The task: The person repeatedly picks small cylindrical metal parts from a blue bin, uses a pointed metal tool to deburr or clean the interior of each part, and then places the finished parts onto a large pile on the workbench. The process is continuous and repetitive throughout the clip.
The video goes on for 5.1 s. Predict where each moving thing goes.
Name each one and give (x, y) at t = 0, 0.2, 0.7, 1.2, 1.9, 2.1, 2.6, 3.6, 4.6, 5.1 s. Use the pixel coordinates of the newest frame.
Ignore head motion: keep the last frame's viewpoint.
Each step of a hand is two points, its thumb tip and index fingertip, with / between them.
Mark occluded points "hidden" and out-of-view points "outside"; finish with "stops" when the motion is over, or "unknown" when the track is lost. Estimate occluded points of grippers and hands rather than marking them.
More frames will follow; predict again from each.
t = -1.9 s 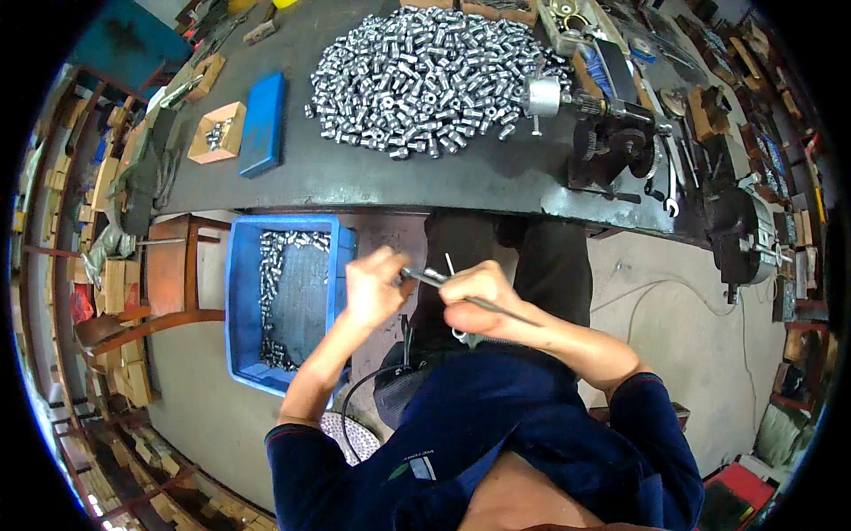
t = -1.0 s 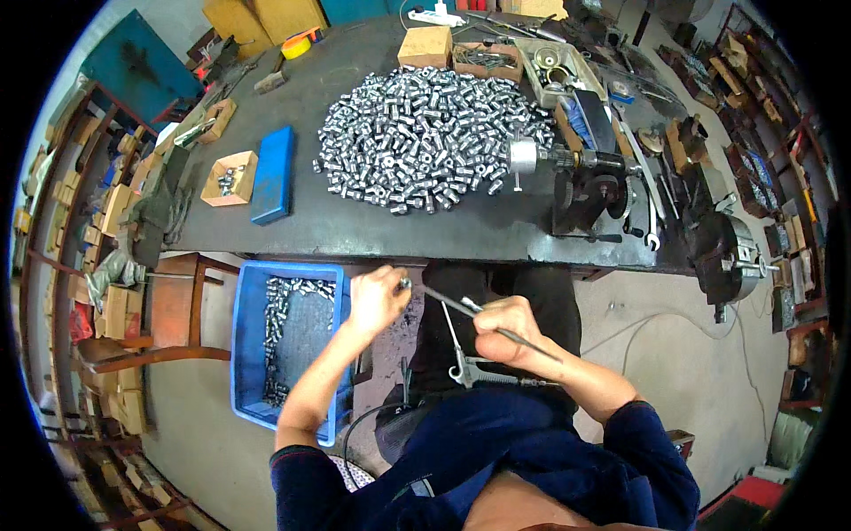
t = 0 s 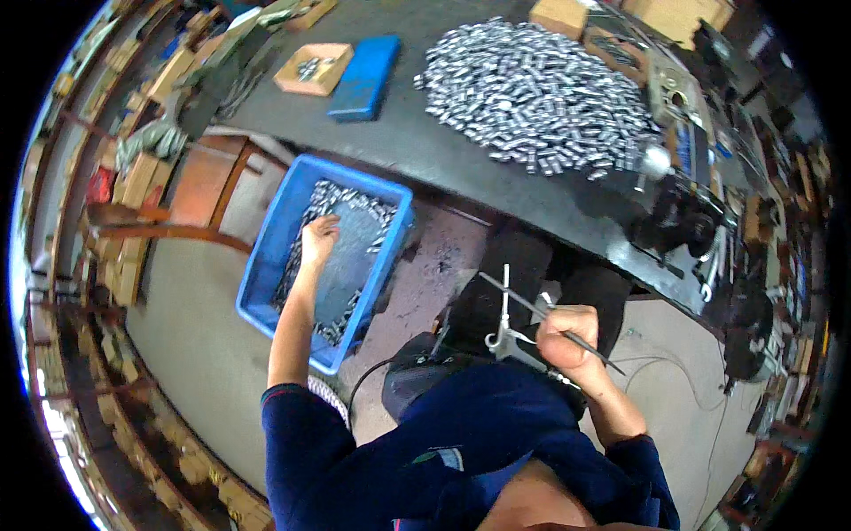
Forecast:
long pointed metal file: (553, 324) (547, 319) (548, 320) (547, 323) (518, 328) (517, 325) (518, 321) (565, 327) (566, 314) (525, 294)
short silver deburring bit: (547, 300) (541, 298) (541, 299) (539, 301) (497, 300) (498, 297) (498, 293) (549, 297) (548, 284) (504, 265)
small cylindrical metal part: hidden hidden hidden (329, 200) (459, 276) (464, 276) (485, 282) (462, 265) (451, 252) (485, 261)
left hand: (334, 233)/(335, 218) (335, 231)/(335, 224) (355, 200)/(342, 192) (337, 201)/(337, 200) (445, 263)/(464, 277) (449, 260)/(468, 277) (485, 288)/(491, 271) (459, 270)/(467, 258) (451, 256)/(457, 243) (486, 278)/(491, 263)
right hand: (539, 342)/(558, 342) (535, 336)/(551, 338) (538, 336)/(553, 337) (539, 338)/(555, 339) (506, 343)/(527, 335) (506, 339)/(525, 333) (507, 337)/(521, 332) (546, 345)/(572, 338) (554, 335)/(575, 327) (505, 302)/(528, 297)

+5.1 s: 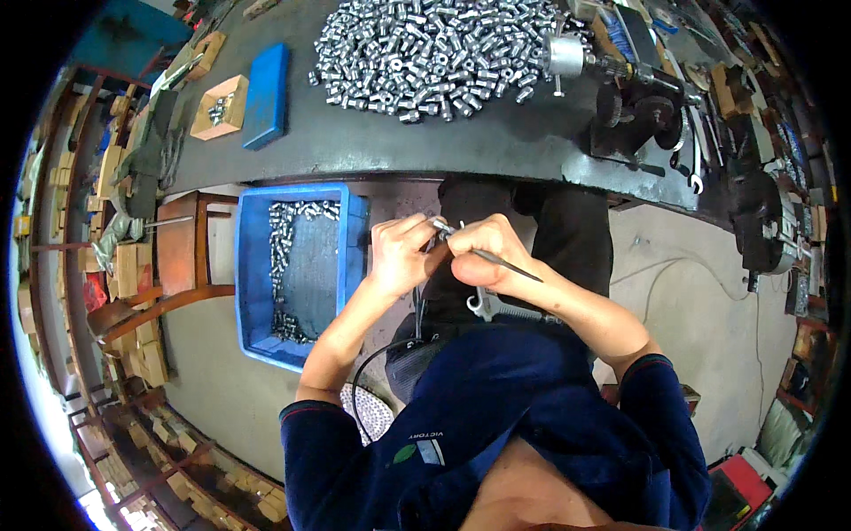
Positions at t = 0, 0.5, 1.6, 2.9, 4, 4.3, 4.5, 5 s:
long pointed metal file: (479, 252) (534, 276) (511, 277) (495, 297) (489, 292) (498, 293) (507, 289) (516, 302)
short silver deburring bit: (445, 230) (514, 251) (494, 256) (458, 272) (457, 268) (464, 267) (476, 266) (486, 275)
small cylindrical metal part: (433, 228) (466, 53) hidden hidden hidden hidden hidden hidden
small cylindrical metal part: hidden hidden (291, 237) (423, 266) (437, 259) (442, 258) (425, 244) (413, 245)
left hand: (442, 244)/(439, 228) (466, 62)/(463, 46) (295, 238)/(286, 233) (410, 248)/(431, 262) (455, 269)/(456, 256) (458, 275)/(460, 259) (443, 259)/(445, 245) (417, 255)/(417, 235)
right hand: (459, 268)/(483, 254) (518, 300)/(543, 296) (507, 298)/(523, 294) (481, 316)/(502, 302) (476, 316)/(496, 301) (486, 311)/(507, 300) (490, 310)/(517, 295) (507, 346)/(537, 306)

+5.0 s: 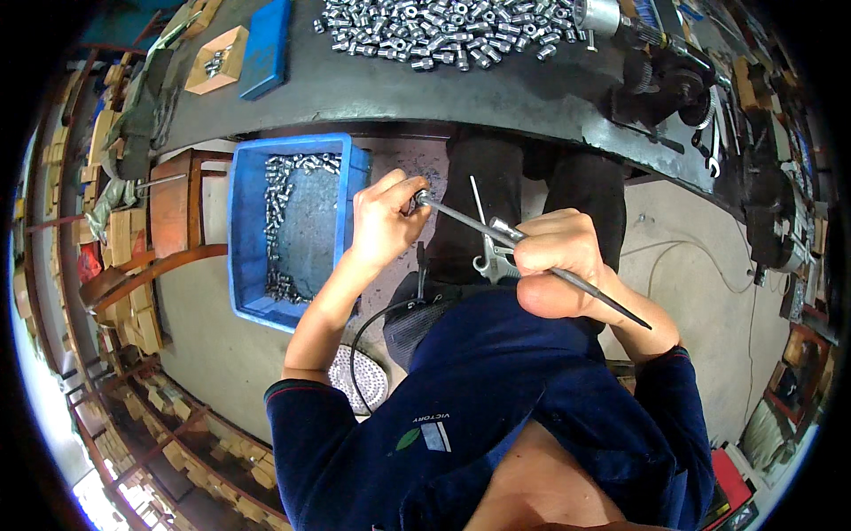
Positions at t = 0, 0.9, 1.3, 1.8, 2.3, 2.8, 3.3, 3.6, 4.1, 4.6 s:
long pointed metal file: (537, 262) (534, 225) (518, 236) (491, 217) (557, 232) (544, 242) (527, 237) (524, 238) (530, 240) (514, 248)
short silver deburring bit: (505, 230) (494, 193) (471, 201) (451, 188) (535, 200) (527, 215) (514, 213) (509, 213) (516, 216) (489, 224)
small cylindrical metal part: (419, 199) (404, 190) (414, 194) (434, 190) (456, 97) hidden hidden hidden hidden hidden
small cylindrical metal part: hidden hidden hidden hidden hidden hidden hidden hidden (290, 183) (341, 188)
left hand: (423, 209)/(424, 188) (408, 196)/(406, 180) (419, 196)/(415, 187) (439, 204)/(438, 191) (457, 102)/(453, 90) outside (288, 209)/(291, 201) (299, 193)/(295, 189) (297, 186)/(286, 186) (323, 190)/(333, 177)
right hand: (529, 310)/(557, 268) (517, 261)/(547, 236) (487, 261)/(522, 242) (463, 237)/(492, 222) (533, 254)/(568, 244) (531, 265)/(550, 264) (521, 261)/(540, 258) (518, 259)/(534, 256) (526, 258)/(541, 256) (505, 269)/(531, 263)

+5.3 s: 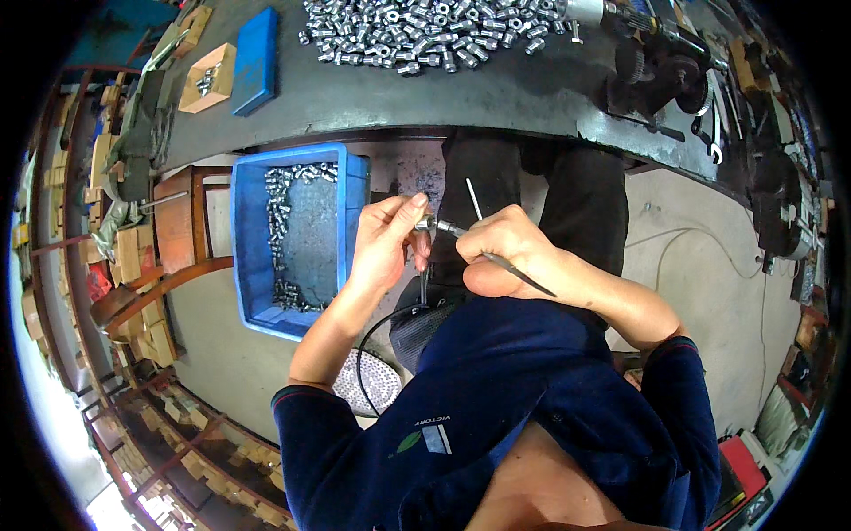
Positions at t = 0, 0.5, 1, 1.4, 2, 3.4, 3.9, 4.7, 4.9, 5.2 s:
long pointed metal file: (485, 255) (487, 257) (535, 251) (527, 264) (540, 237) (552, 248) (535, 246) stops
short silver deburring bit: (448, 228) (455, 227) (501, 222) (491, 234) (510, 205) (534, 221) (527, 221) (518, 215) stops
small cylindrical metal part: (425, 222) (434, 217) (410, 206) (415, 214) (401, 194) outside hidden hidden hidden hidden
left hand: (418, 198)/(428, 223) (446, 221)/(445, 203) (425, 211)/(422, 194) (420, 221)/(419, 203) (404, 199)/(405, 183) outside (303, 228)/(298, 217) (291, 201)/(282, 204) (298, 206)/(287, 207) (298, 199)/(287, 194)
right hand: (476, 277)/(493, 265) (475, 278)/(491, 264) (509, 280)/(547, 257) (518, 310)/(545, 271) (525, 275)/(560, 248) (536, 269)/(564, 266) (531, 272)/(552, 268) (524, 264)/(543, 261) stops

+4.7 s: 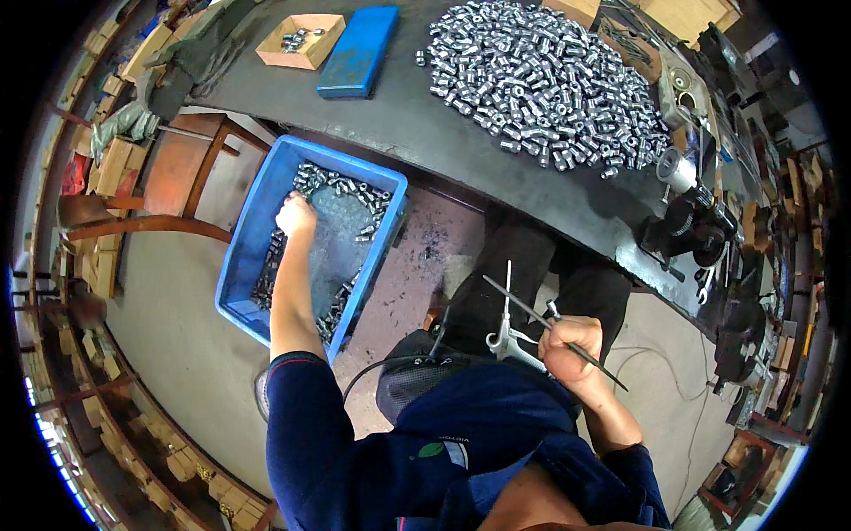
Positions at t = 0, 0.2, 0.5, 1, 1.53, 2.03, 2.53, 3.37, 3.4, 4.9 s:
long pointed metal file: (556, 333) (558, 334) (560, 334) (533, 332) (518, 333) (529, 341) (578, 346) (563, 327) (573, 331) (582, 345)
short silver deburring bit: (553, 309) (554, 310) (555, 309) (511, 300) (501, 306) (512, 303) (567, 317) (546, 296) (560, 302) (578, 322)
small cylindrical metal part: hidden hidden (311, 200) (461, 267) (488, 298) (500, 289) (461, 260) (465, 259) (461, 255) hidden
left hand: (307, 203)/(297, 203) (311, 212)/(299, 208) (318, 205)/(309, 196) (458, 280)/(468, 264) (476, 303)/(497, 291) (508, 302)/(512, 289) (458, 264)/(468, 252) (465, 266)/(475, 251) (456, 259)/(467, 244) (508, 65)/(501, 47)
right hand: (545, 350)/(562, 352) (546, 351)/(563, 353) (549, 348)/(565, 352) (515, 349)/(538, 341) (510, 349)/(526, 343) (515, 348)/(530, 343) (563, 369)/(583, 357) (542, 345)/(565, 335) (558, 355)/(579, 343) (568, 365)/(583, 365)

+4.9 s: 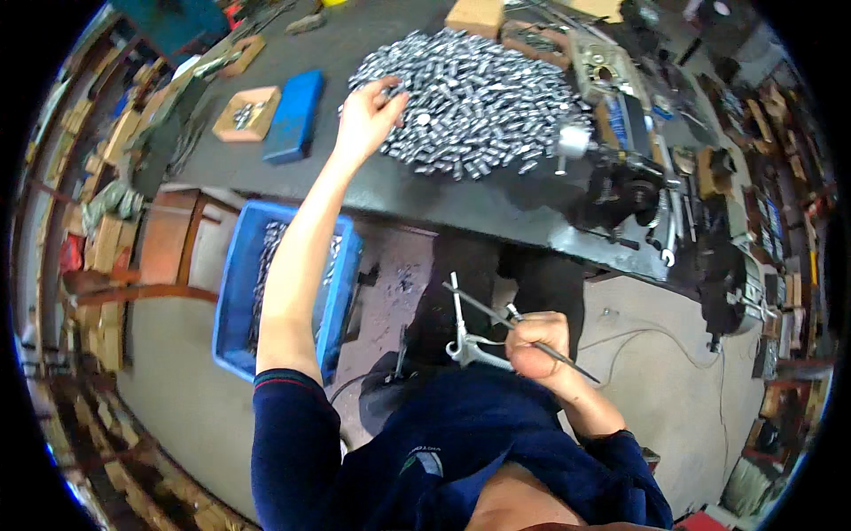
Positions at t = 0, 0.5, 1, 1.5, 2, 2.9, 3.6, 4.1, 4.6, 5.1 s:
long pointed metal file: (523, 333) (507, 330) (506, 334) (471, 327) (464, 330) (503, 340) (492, 337) (536, 314) (532, 326) (531, 327)
short silver deburring bit: (513, 312) (500, 309) (495, 313) (450, 306) (440, 306) (482, 317) (462, 310) (525, 288) (523, 302) (522, 306)
small cylindrical metal part: hidden hidden hidden (395, 276) (426, 299) (410, 296) (422, 302) (431, 190) hidden hidden
left hand: (405, 99)/(399, 84) (282, 277)/(281, 265) (295, 262)/(285, 257) (386, 260)/(401, 274) (425, 280)/(432, 305) (410, 302)/(411, 287) (422, 310)/(426, 292) (429, 197)/(430, 181) (387, 275)/(386, 257) (378, 284)/(362, 252)
right hand: (510, 355)/(531, 352) (499, 345)/(518, 347) (498, 354)/(512, 350) (461, 346)/(482, 337) (457, 348)/(466, 340) (487, 365)/(516, 349) (469, 357)/(500, 341) (523, 337)/(543, 335) (523, 333)/(545, 339) (523, 336)/(543, 342)

